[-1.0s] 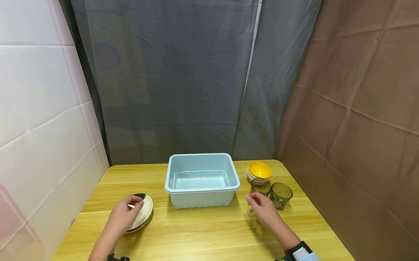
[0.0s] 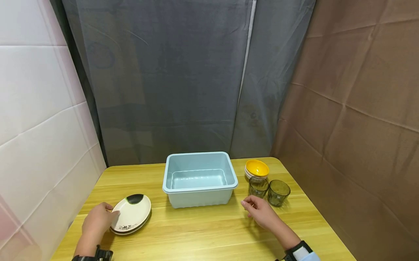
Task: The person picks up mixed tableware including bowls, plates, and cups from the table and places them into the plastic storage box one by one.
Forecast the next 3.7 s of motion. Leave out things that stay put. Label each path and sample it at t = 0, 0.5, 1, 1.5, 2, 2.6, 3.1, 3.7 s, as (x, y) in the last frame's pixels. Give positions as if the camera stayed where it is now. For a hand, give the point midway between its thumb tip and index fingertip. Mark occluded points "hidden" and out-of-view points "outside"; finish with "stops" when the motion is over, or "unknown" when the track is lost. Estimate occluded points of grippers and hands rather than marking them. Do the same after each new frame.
cream plate with dark green patch: (130, 212) (130, 213) (129, 213) (127, 212) (125, 207) (128, 200) (139, 196) (158, 192)
left hand: (119, 213) (118, 215) (113, 212) (111, 211) (111, 205) (115, 197) (126, 190) (146, 186)
right hand: (247, 204) (247, 204) (247, 206) (247, 205) (249, 204) (251, 194) (248, 191) (237, 187)

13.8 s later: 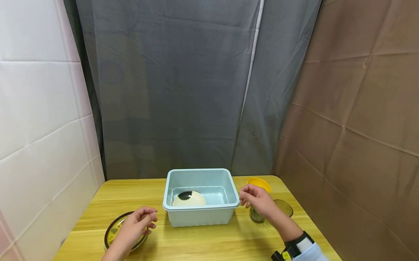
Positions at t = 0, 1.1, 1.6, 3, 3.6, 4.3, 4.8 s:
yellow patterned plate with brown rim: (123, 231) (123, 231) (123, 231) (127, 231) (124, 231) (123, 226) (124, 220)
left hand: (161, 213) (172, 225) (158, 219) (111, 236) (107, 232) (107, 225) (108, 217)
right hand: (244, 194) (242, 220) (242, 222) (243, 227) (242, 228) (244, 226) (246, 222)

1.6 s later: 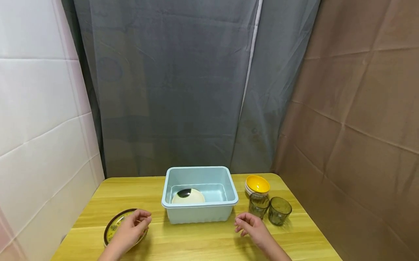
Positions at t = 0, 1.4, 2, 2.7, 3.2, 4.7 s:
yellow patterned plate with brown rim: (123, 227) (126, 229) (123, 228) (123, 224) (123, 218) (179, 218)
left hand: (157, 217) (110, 233) (106, 229) (106, 222) (108, 215) (168, 208)
right hand: (240, 220) (241, 224) (240, 226) (242, 224) (244, 219) (222, 214)

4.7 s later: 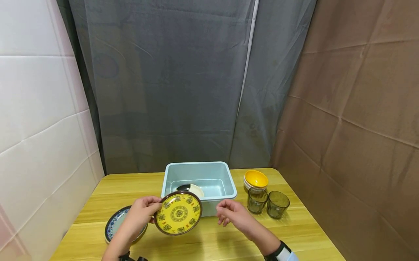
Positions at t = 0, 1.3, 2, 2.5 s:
yellow patterned plate with brown rim: (179, 213) (200, 214) (207, 211) (212, 205)
left hand: (167, 204) (189, 203) (182, 200) (159, 204)
right hand: (221, 209) (220, 205) (226, 203) (232, 200)

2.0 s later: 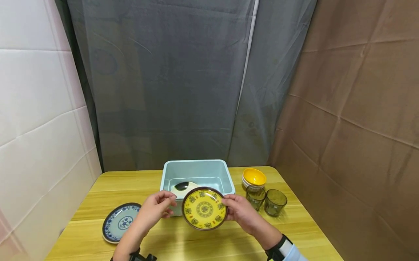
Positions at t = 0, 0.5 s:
left hand: (181, 198) (158, 202)

